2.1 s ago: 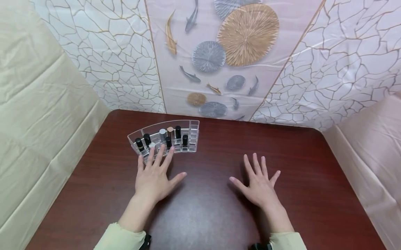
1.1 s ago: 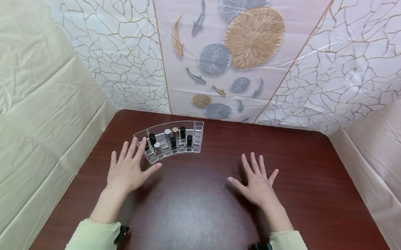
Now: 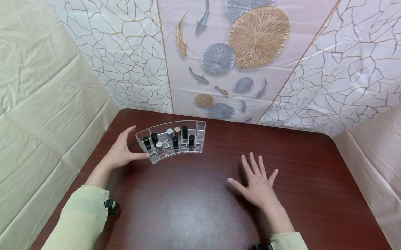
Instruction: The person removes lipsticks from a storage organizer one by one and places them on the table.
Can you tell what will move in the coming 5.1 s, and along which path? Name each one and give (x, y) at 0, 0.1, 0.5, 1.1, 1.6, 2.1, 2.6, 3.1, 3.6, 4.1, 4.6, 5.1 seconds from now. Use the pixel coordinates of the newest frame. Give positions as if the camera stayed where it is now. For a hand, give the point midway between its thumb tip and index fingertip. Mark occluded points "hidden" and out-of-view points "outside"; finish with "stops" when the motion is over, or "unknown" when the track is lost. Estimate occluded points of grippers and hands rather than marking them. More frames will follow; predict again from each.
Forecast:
clear acrylic lipstick organizer: (172, 140) (172, 140) (172, 140) (172, 140) (173, 139) (173, 139) (178, 140) (192, 144) (198, 145) (209, 145) (222, 145) (225, 145)
black lipstick with metallic band: (147, 144) (147, 144) (147, 144) (147, 144) (147, 144) (148, 143) (152, 142) (164, 142) (171, 143) (182, 142) (196, 141) (198, 141)
black lipstick: (155, 139) (155, 139) (155, 139) (155, 139) (155, 139) (155, 138) (160, 138) (173, 139) (180, 140) (190, 139) (204, 139) (206, 139)
left hand: (147, 140) (147, 140) (148, 143) (151, 144) (152, 143) (153, 144) (157, 143) (171, 143) (177, 144) (187, 142) (199, 142) (202, 142)

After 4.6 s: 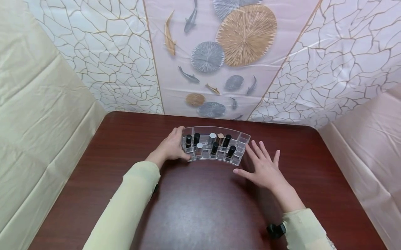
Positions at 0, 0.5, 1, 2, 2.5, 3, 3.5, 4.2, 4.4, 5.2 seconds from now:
left hand: (192, 142) (195, 142) (195, 142) (192, 138) (185, 136) stops
right hand: (243, 156) (249, 153) (251, 144) (251, 146) (249, 145) (247, 147) stops

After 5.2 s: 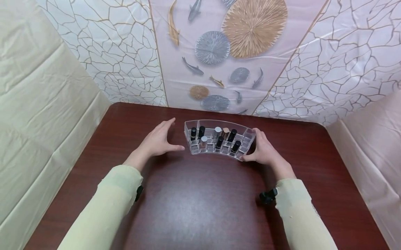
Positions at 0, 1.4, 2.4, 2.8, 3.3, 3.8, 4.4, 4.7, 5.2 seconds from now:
black lipstick with metallic band: (193, 134) (193, 134) (193, 134) (193, 134) (194, 133) (191, 131) (186, 135) (181, 143) (178, 157)

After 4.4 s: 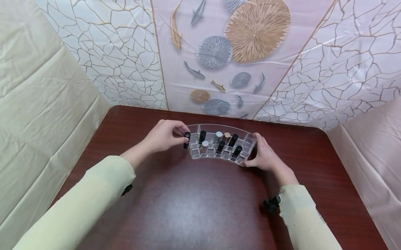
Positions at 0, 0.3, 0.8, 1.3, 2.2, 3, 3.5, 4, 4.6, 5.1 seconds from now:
black lipstick with metallic band: (187, 140) (182, 147) (179, 161) (180, 171) (179, 174) stops
left hand: (192, 137) (189, 145) (185, 159) (186, 168) (184, 172) (185, 173) (184, 176) (181, 162) (188, 145) (196, 137)

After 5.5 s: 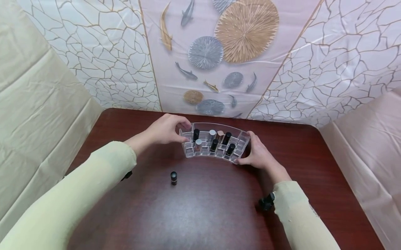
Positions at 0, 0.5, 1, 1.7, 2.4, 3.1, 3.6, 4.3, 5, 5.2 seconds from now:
black lipstick: (196, 135) (196, 135) (196, 135) (196, 135) (194, 131) (190, 136) (188, 148) (190, 167) (190, 177) (190, 177)
left hand: (194, 133) (198, 133) (201, 132) (201, 133) (200, 127) (196, 132) (193, 143) (194, 163) (195, 173) (195, 174)

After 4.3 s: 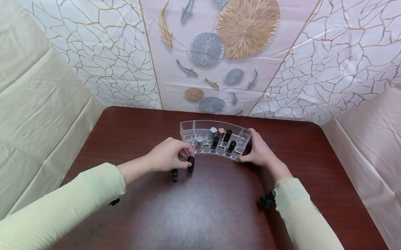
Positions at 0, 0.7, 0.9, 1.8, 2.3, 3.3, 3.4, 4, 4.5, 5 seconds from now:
black lipstick: (190, 165) (191, 174) stops
left hand: (195, 160) (196, 171) (196, 172) (197, 171) (200, 161) (201, 144) (201, 143) (205, 139) stops

